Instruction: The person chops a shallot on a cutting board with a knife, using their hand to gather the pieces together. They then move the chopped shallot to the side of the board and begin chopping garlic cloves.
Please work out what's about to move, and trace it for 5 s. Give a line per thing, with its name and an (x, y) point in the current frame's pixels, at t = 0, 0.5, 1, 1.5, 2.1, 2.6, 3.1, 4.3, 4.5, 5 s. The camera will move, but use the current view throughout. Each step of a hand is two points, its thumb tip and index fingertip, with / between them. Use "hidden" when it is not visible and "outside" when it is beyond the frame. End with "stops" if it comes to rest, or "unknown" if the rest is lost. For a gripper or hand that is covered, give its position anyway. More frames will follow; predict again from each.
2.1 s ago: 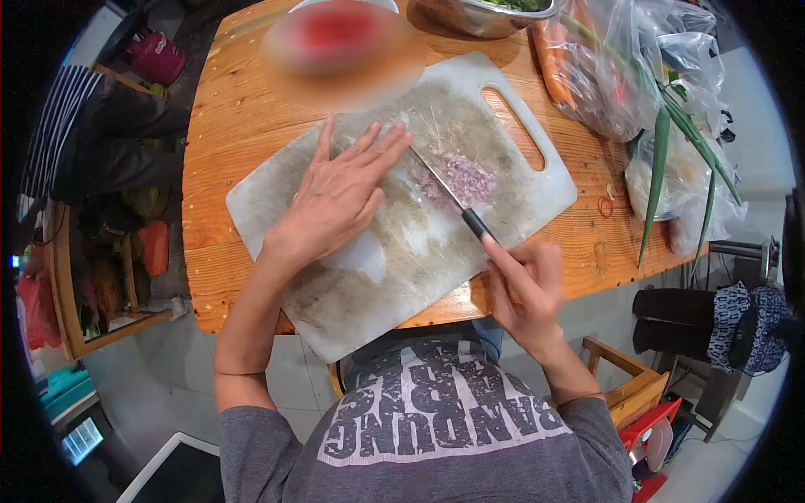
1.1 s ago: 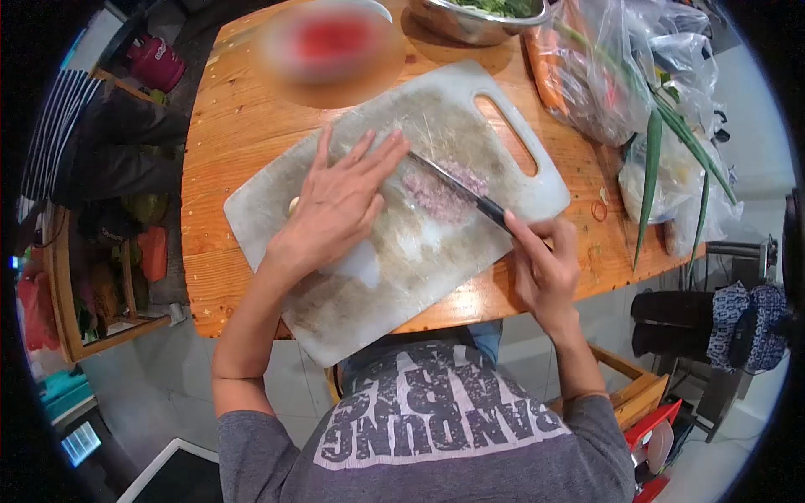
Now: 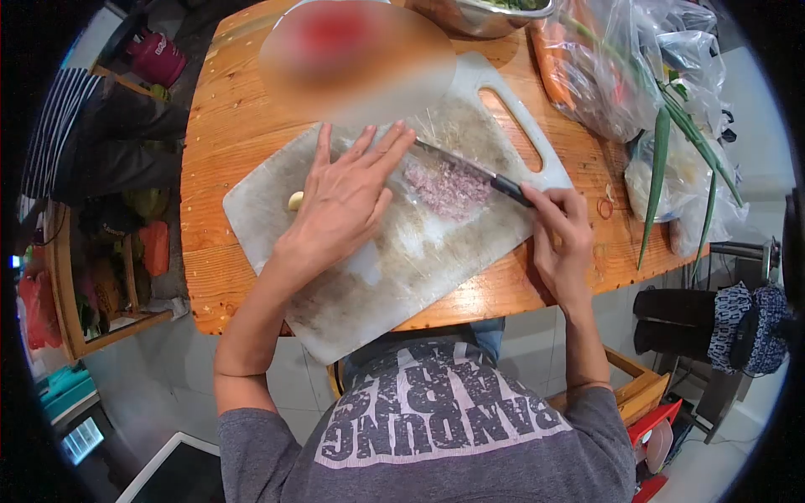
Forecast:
black-handled kitchen knife: (483, 176) (497, 171) (486, 175) (489, 186) (481, 194) (483, 198) (489, 191) (487, 177) (491, 180) (497, 191)
left hand: (370, 189)/(412, 129) (381, 191)/(422, 133) (375, 187)/(414, 127) (377, 192)/(421, 134) (370, 191)/(419, 133) (369, 188)/(420, 136) (379, 191)/(426, 134) (372, 186)/(416, 130) (376, 186)/(421, 130) (381, 190)/(430, 137)
right hand: (535, 216)/(525, 188) (550, 206)/(539, 178) (540, 216)/(529, 183) (535, 232)/(525, 200) (527, 251)/(520, 218) (529, 253)/(523, 222) (535, 238)/(525, 208) (541, 215)/(526, 186) (543, 232)/(529, 196) (541, 235)/(531, 202)

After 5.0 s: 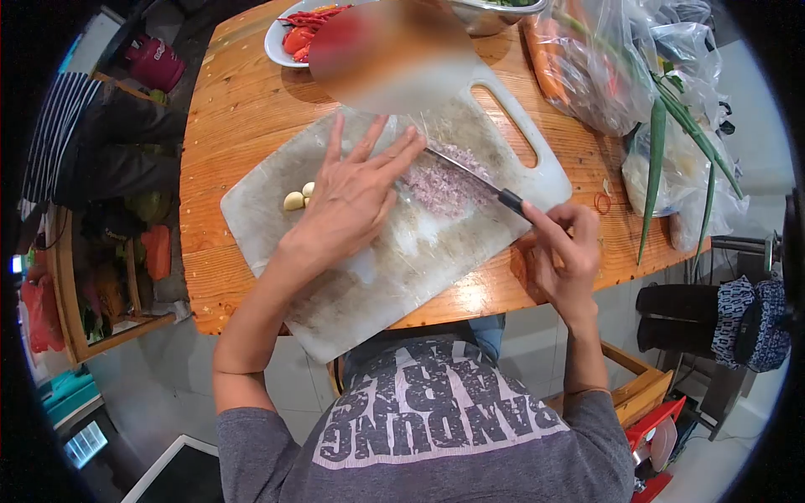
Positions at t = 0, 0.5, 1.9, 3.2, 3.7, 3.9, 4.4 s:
black-handled kitchen knife: (491, 187) (491, 179) (485, 171) (496, 159) (506, 187) (523, 166) (518, 206)
left hand: (375, 189)/(422, 135) (372, 188)/(419, 132) (372, 185)/(412, 127) (368, 177)/(409, 115) (345, 162)/(376, 112) (346, 163)/(375, 118) (335, 166)/(363, 122)
right hand: (536, 231)/(524, 198) (543, 221)/(529, 191) (544, 213)/(527, 179) (544, 203)/(534, 173) (555, 230)/(545, 198) (566, 215)/(561, 183) (569, 214)/(560, 193)

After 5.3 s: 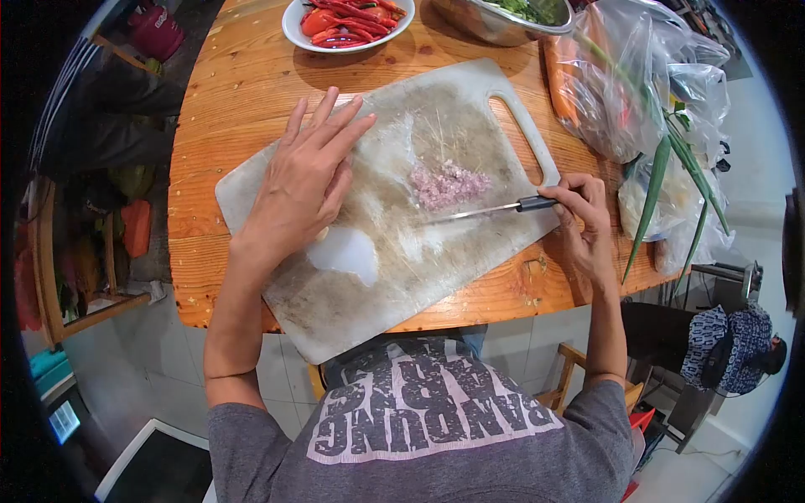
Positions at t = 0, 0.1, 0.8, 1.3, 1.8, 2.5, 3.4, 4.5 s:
black-handled kitchen knife: (503, 209) (497, 199) (503, 203) (510, 147) (496, 154) (477, 102) (521, 201) (506, 247)
pile of chopped shallot: (448, 185) (448, 184) (455, 188) (452, 180) (455, 180) (449, 210) stops
left hand: (337, 158)/(373, 114) (338, 161)/(373, 117) (358, 178)/(396, 125) (345, 168)/(378, 111) (341, 165)/(377, 113) (336, 161)/(369, 109) (342, 168)/(382, 122) (260, 215)/(233, 157)
right hand: (555, 208)/(543, 188) (552, 205)/(542, 186) (552, 240)/(553, 213) (564, 168)/(553, 147) (554, 158)/(541, 142) (537, 111)/(522, 92) (568, 210)/(561, 194) (553, 262)/(541, 244)

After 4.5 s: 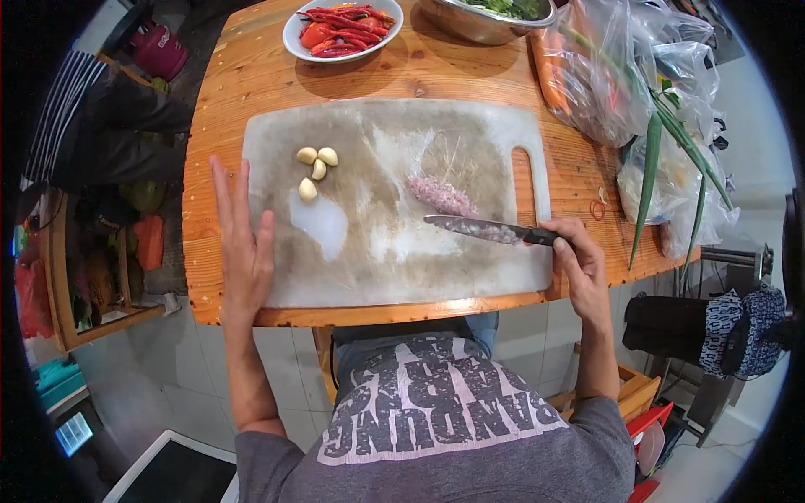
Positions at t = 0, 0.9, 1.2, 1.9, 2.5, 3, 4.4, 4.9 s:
black-handled kitchen knife: (506, 234) (470, 155) (460, 160) (463, 221) (483, 215) (470, 214) (472, 208) (466, 219)
left hand: (269, 210)/(243, 158) (279, 209)/(264, 157) (348, 238)/(352, 183) (372, 236)/(389, 172) (387, 230)/(411, 168) (370, 215)/(406, 156) (381, 208)/(402, 157) (381, 209)/(407, 154)
right hand: (553, 245)/(540, 228) (526, 153)/(509, 138) (514, 153)/(497, 142) (520, 253)/(508, 222) (525, 257)/(527, 226) (511, 263)/(507, 228) (521, 257)/(508, 221) (504, 273)/(492, 235)

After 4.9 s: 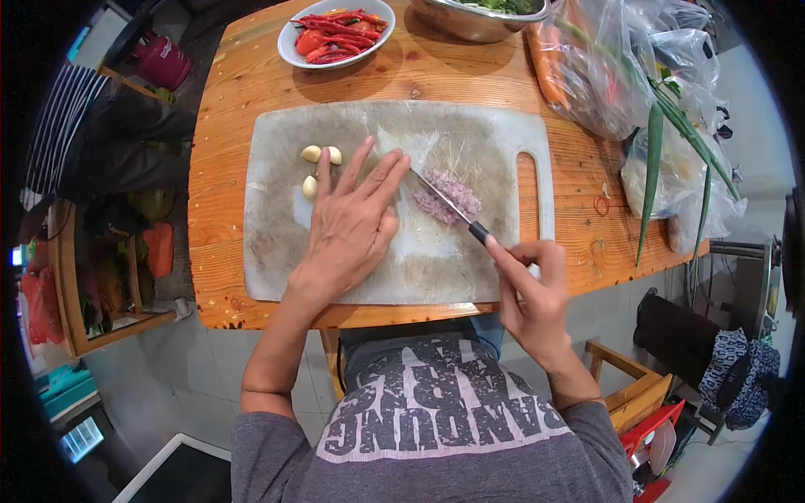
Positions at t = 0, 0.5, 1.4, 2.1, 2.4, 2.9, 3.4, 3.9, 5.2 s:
black-handled kitchen knife: (464, 219) (473, 205) (472, 204) (465, 224) (478, 196) (469, 208) (466, 210) (473, 204) (491, 176)
left hand: (379, 212)/(403, 156) (381, 210)/(406, 154) (375, 209)/(404, 152) (375, 218)/(405, 160) (375, 211)/(404, 152) (379, 206)/(404, 152) (386, 205)/(406, 149) (392, 204)/(406, 147) (428, 195)/(414, 131)
right hand: (504, 273)/(490, 235) (521, 252)/(510, 216) (520, 252)/(507, 219) (508, 269)/(492, 241) (527, 239)/(514, 204) (512, 256)/(495, 223) (509, 261)/(490, 230) (520, 248)/(501, 216) (541, 213)/(528, 184)

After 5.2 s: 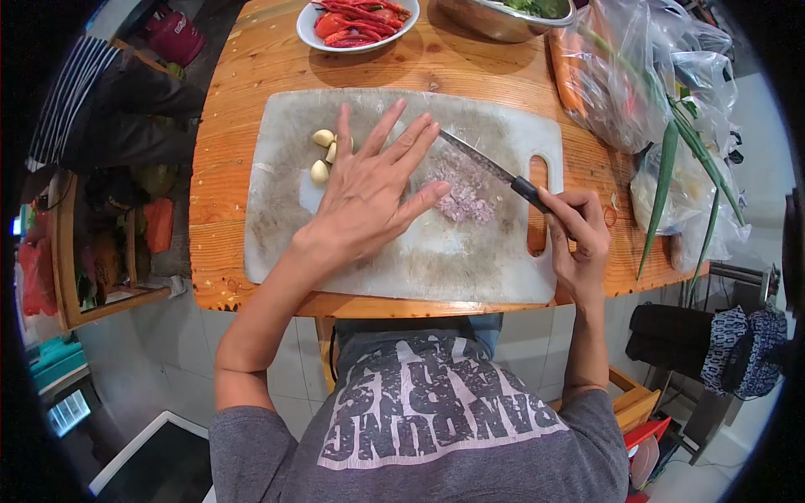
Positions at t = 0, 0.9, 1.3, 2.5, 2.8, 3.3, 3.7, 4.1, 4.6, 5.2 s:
black-handled kitchen knife: (504, 176) (489, 208) (490, 210) (457, 225) (471, 219) (477, 213) (487, 208) (490, 204) (491, 207) (501, 198)
left hand: (441, 190)/(431, 123) (400, 195)/(429, 145) (401, 190)/(435, 140) (383, 193)/(418, 146) (383, 190)/(417, 142) (394, 193)/(426, 141) (397, 190)/(431, 140) (400, 187)/(434, 134) (401, 187)/(438, 138) (406, 188)/(440, 140)
right hand: (550, 218)/(542, 188) (517, 257)/(518, 218) (520, 267)/(512, 225) (478, 280)/(474, 251) (495, 265)/(494, 235) (502, 264)/(499, 228) (512, 256)/(509, 223) (518, 252)/(513, 218) (516, 252)/(512, 221) (538, 235)/(531, 201)

